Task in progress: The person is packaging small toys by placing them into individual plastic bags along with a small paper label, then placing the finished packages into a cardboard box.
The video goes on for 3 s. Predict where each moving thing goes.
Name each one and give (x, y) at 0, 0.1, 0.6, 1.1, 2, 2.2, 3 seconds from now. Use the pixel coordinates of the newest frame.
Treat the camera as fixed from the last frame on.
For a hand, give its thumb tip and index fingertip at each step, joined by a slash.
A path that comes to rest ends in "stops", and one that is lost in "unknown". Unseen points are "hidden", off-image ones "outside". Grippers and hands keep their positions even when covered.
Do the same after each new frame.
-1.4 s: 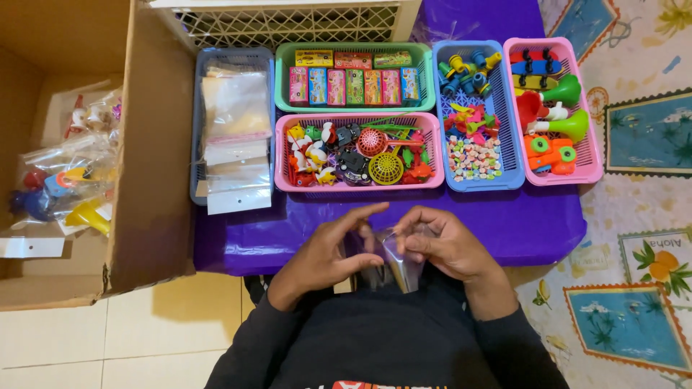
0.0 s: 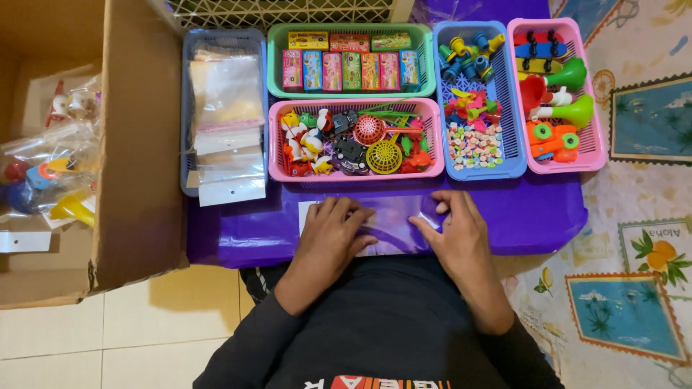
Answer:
clear plastic bag with white header: (374, 225) (373, 224) (372, 219) (362, 222) (366, 227) (366, 231) (357, 221)
left hand: (372, 242)/(372, 215) (370, 241)/(371, 214) (370, 226)/(369, 210) (396, 229)/(393, 225) (401, 238)/(401, 232) (400, 242)/(402, 222) (361, 256)/(366, 188)
right hand: (413, 218)/(436, 196) (420, 216)/(441, 190) (427, 221)/(422, 215) (420, 235)/(420, 232) (408, 253)/(401, 248) (407, 248)/(392, 244) (414, 241)/(382, 238)

